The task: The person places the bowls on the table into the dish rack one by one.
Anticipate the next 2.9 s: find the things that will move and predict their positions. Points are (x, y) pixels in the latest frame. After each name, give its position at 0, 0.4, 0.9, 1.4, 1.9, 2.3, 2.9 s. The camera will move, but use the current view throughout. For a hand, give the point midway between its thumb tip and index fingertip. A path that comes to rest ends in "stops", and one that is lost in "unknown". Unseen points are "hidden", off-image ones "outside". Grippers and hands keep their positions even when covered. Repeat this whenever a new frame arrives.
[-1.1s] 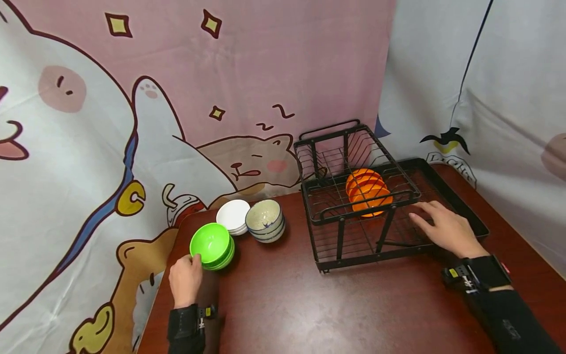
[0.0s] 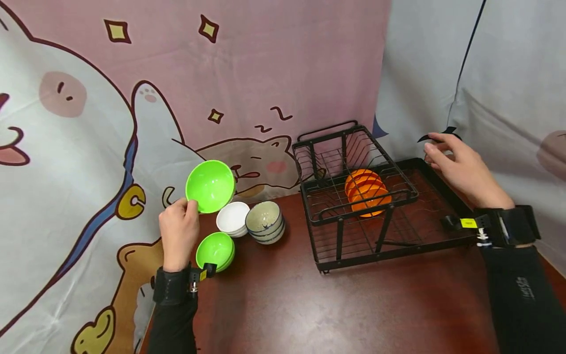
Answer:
green plastic bowl: (210, 186) (270, 166) (314, 169) (316, 167) (331, 160) (380, 141) (434, 151)
left hand: (186, 211) (242, 186) (282, 185) (288, 185) (280, 197) (269, 244) (268, 274)
right hand: (427, 140) (376, 128) (322, 156) (326, 155) (342, 147) (390, 131) (445, 139)

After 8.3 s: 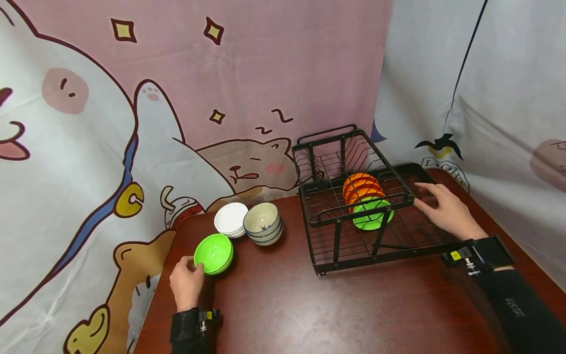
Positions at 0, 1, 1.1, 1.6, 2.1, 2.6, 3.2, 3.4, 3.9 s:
green plastic bowl: (213, 253) (194, 216) (197, 216) (240, 181) (307, 180) (314, 182) (337, 170) (365, 158) (420, 150)
left hand: (192, 264) (165, 221) (168, 219) (212, 183) (278, 175) (286, 177) (278, 185) (266, 210) (271, 263)
right hand: (417, 192) (431, 142) (430, 145) (391, 130) (323, 162) (324, 168) (346, 154) (373, 146) (427, 134)

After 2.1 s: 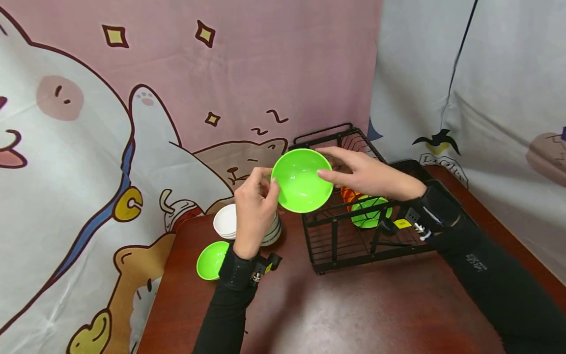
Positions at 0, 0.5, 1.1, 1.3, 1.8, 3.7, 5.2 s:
green plastic bowl: (302, 180) (309, 182) (331, 169) (359, 157) (414, 147) (372, 220) (375, 220)
left hand: (273, 176) (281, 178) (273, 186) (263, 211) (270, 263) (270, 270) (198, 256)
right hand: (317, 162) (318, 168) (340, 153) (367, 144) (422, 131) (374, 208) (409, 179)

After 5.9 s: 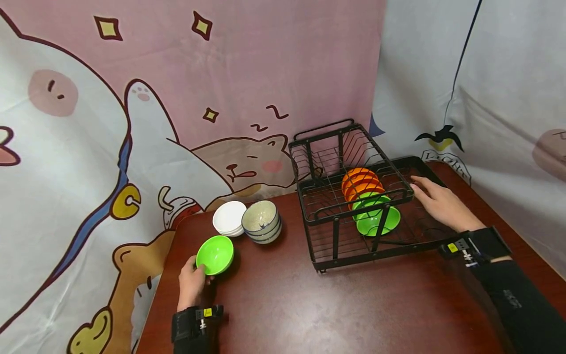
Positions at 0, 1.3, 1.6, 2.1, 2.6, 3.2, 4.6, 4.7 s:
green plastic bowl: (215, 255) (282, 169) (308, 173) (317, 170) (388, 136) (419, 143) (387, 223) (383, 224)
left hand: (197, 263) (261, 168) (288, 171) (292, 178) (251, 232) (253, 266) stops
right hand: (414, 180) (333, 143) (309, 161) (322, 153) (392, 122) (427, 131) (399, 214) (395, 219)

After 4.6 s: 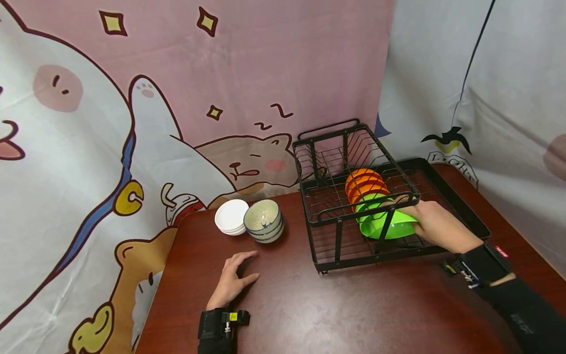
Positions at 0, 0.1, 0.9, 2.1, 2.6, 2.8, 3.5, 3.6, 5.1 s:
beige ceramic bowl with blue pattern: (263, 215) (263, 215) (263, 215) (263, 215) (263, 215) (263, 215) (263, 215) (259, 215) (254, 205)
left hand: (256, 267) (256, 267) (256, 267) (250, 259) (237, 229) (239, 226) (244, 232) (244, 232) (234, 218)
right hand: (405, 217) (400, 222) (391, 223) (391, 223) (407, 192) (416, 180) (417, 187) (419, 189) (420, 177)

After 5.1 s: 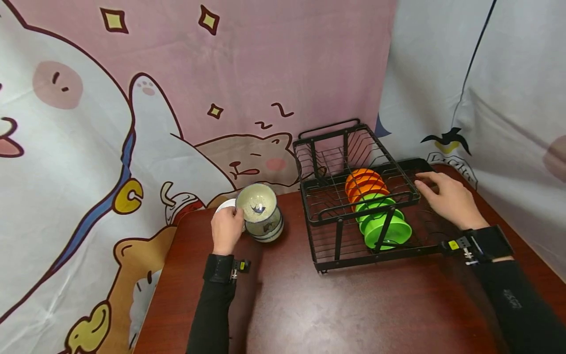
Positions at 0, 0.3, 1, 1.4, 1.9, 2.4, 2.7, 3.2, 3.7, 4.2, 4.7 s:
beige ceramic bowl with blue pattern: (256, 204) (249, 174) (291, 152) (323, 157) (329, 158) (369, 144) (404, 137) (424, 140) (413, 168) (395, 172) (396, 177)
left hand: (234, 217) (225, 191) (260, 168) (289, 173) (296, 175) (272, 195) (257, 230) (258, 257) stops
right hand: (420, 177) (427, 147) (372, 124) (331, 146) (341, 146) (374, 128) (409, 120) (433, 124) (424, 157) (407, 161) (407, 168)

